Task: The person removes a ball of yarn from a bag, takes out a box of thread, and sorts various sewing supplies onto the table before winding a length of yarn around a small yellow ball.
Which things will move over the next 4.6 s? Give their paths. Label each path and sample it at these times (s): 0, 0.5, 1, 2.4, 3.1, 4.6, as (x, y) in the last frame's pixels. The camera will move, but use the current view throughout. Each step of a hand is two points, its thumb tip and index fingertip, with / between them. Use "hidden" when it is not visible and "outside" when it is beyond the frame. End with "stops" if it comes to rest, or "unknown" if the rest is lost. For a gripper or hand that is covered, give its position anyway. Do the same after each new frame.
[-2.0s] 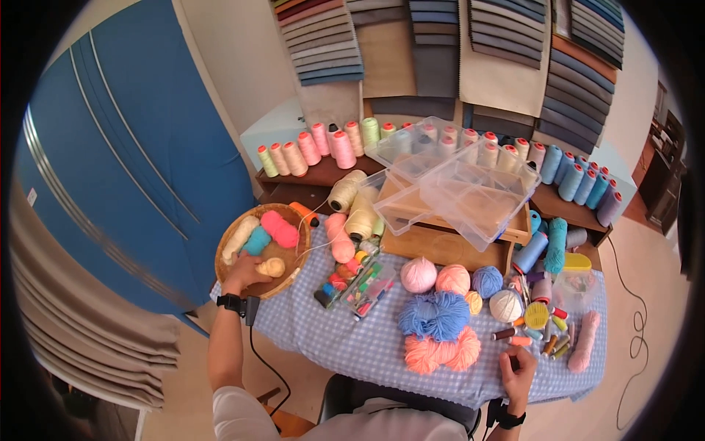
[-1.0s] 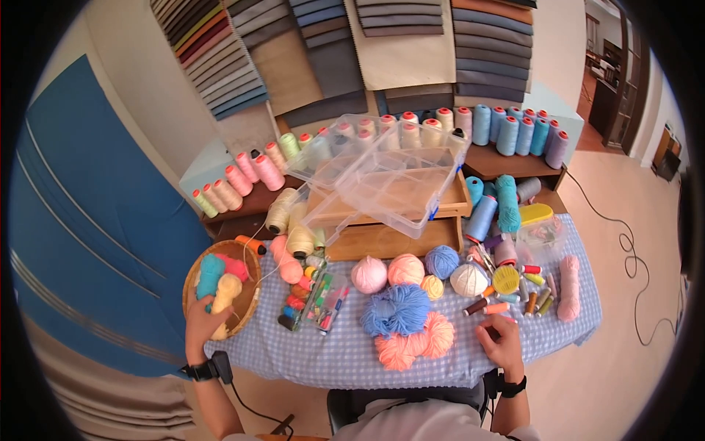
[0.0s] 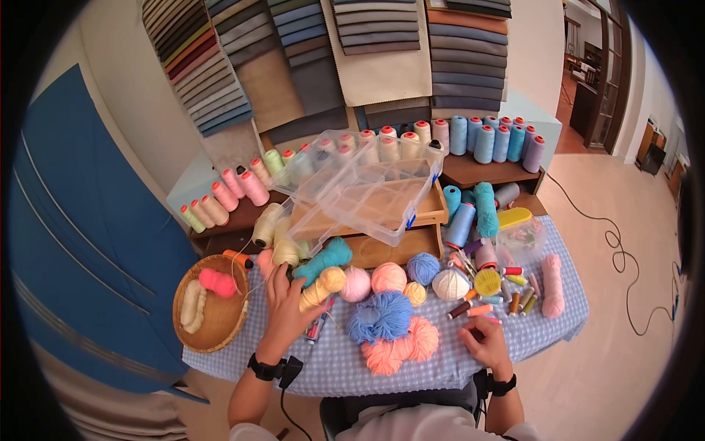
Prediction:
cream yarn skein: (193, 305) (192, 299) (198, 308) (257, 269) stops
hot pink yarn skein: (217, 282) (217, 282) (217, 282) (210, 321) (304, 338) (328, 320)
left hand: (320, 308)/(305, 280) (199, 304)/(179, 293) (202, 316)/(196, 311) (205, 302)/(204, 303) (303, 356)/(302, 317) (334, 335)/(327, 320)

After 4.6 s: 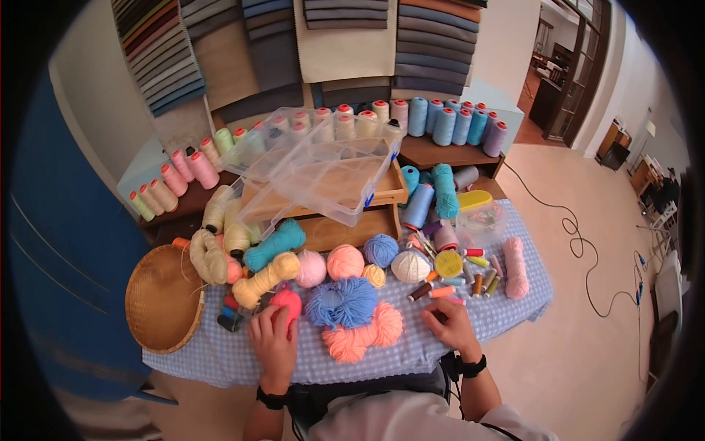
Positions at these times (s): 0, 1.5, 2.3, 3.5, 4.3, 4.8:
peach yarn skein: (363, 335) (399, 290) (393, 305) stops
left hand: (293, 324)/(285, 309) (401, 312)/(392, 285) (382, 384)/(401, 378) (393, 357)/(406, 358) (387, 366)/(403, 367) (388, 361)/(402, 359)
right hand: (424, 315)/(428, 314) (428, 311)/(431, 295) (429, 303)/(432, 295) (409, 295)/(414, 293) (413, 297)/(414, 295) (419, 297)/(415, 294)

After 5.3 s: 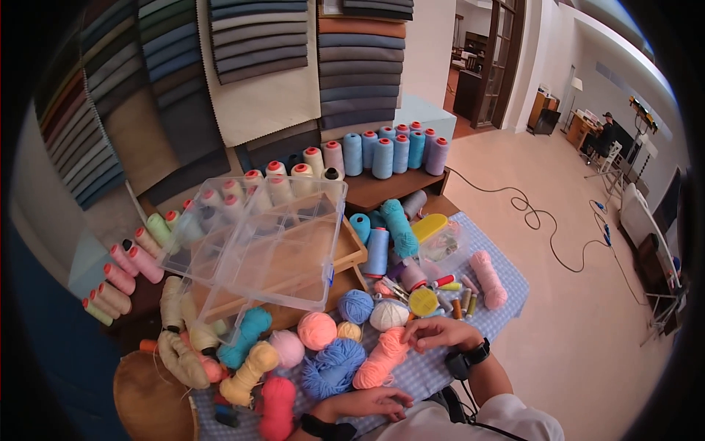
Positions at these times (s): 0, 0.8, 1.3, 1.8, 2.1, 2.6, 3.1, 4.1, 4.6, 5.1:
teal thread cone: (359, 228) (359, 228) (359, 228) (358, 208) (390, 165) (421, 158) stops
long turquoise yarn skein: (399, 228) (399, 228) (399, 228) (399, 228) (399, 228) (399, 228) (399, 228) (406, 276) (409, 292) (409, 292)
right hand: (417, 347)/(403, 342) (419, 341)/(407, 337) (366, 233)/(358, 206) (358, 222)/(354, 200) (390, 166)/(402, 143) (420, 153)/(430, 139) (420, 166)/(426, 141) (401, 289)/(407, 256) (380, 232)/(390, 222) (371, 243)/(382, 231)

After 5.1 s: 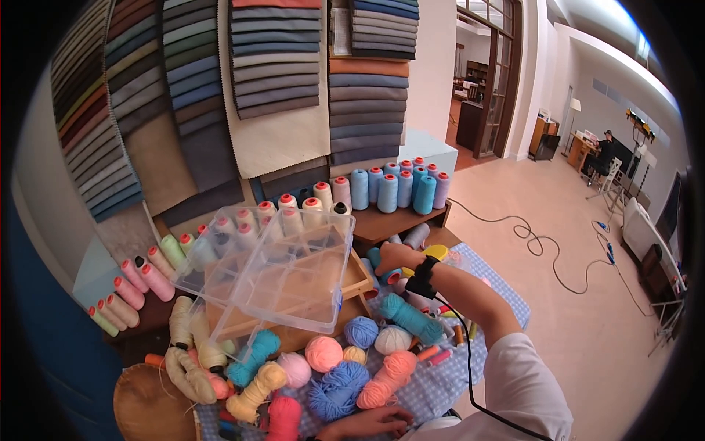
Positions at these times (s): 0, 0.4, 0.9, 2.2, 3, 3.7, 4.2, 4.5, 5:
teal thread cone: (378, 261) (390, 250) (409, 195) stops
gray thread cone: (395, 248) (395, 248) (395, 248) (395, 248) (395, 249) (384, 253) (389, 251) (386, 209) (378, 210)
right hand: (376, 273)/(387, 262) (389, 250)/(401, 253) (411, 196)/(404, 197) (386, 219)/(393, 214) (393, 257)/(394, 251) (382, 275)/(381, 263) (390, 249)/(385, 238) (388, 210)/(385, 197) (373, 211)/(385, 197)

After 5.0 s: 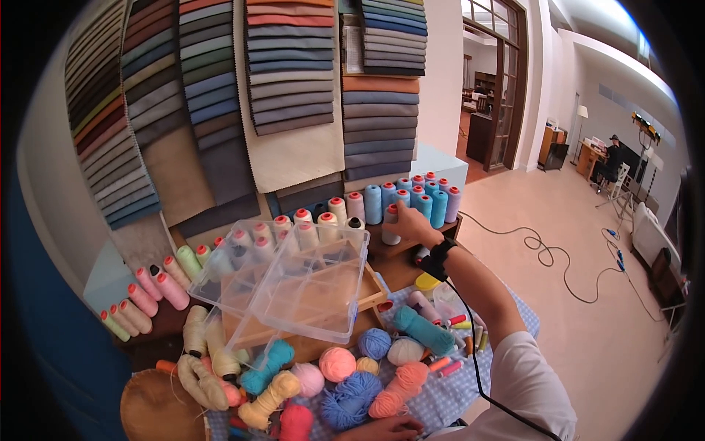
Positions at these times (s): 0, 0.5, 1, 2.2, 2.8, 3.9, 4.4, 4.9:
gray thread cone: (391, 225) (393, 216) (393, 216) (368, 215) stops
gray thread cone: (422, 254) hidden hidden hidden hidden hidden (423, 256) (417, 224)
right hand: (386, 225)/(398, 212) (368, 235)/(365, 213) (346, 229)/(353, 214) (369, 237)/(379, 226) (385, 236)/(390, 231) (423, 265)/(423, 260) (425, 266)/(424, 257) (421, 226)/(420, 211)

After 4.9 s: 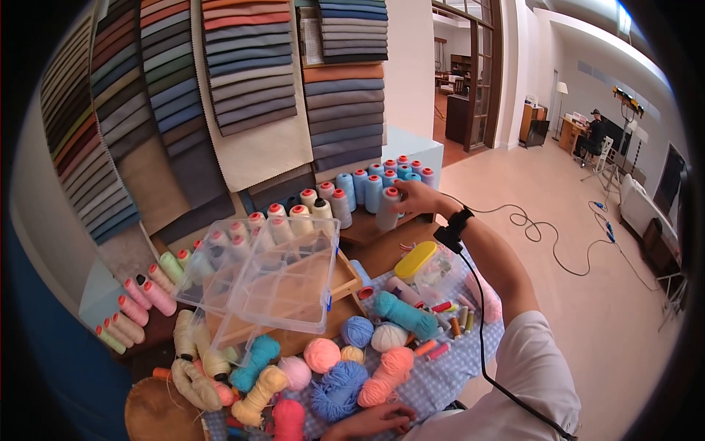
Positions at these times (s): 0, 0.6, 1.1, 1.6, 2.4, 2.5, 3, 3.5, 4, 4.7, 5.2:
gray thread cone: (388, 208) (365, 191) (358, 202) stops
light blue thread cone: (360, 277) (360, 277) (360, 277) (360, 277) (354, 265) (353, 265) (368, 239) (380, 232) (387, 223) (381, 208) (380, 205)
right hand: (393, 210)/(392, 195) (360, 189)/(369, 177) (362, 202)/(369, 190) (362, 228)/(366, 227) (355, 296)/(342, 284) (359, 295)/(347, 286) (362, 232)/(369, 221) (365, 219)/(379, 219) (382, 231)/(388, 221) (381, 205)/(386, 192) (381, 229)/(386, 226)

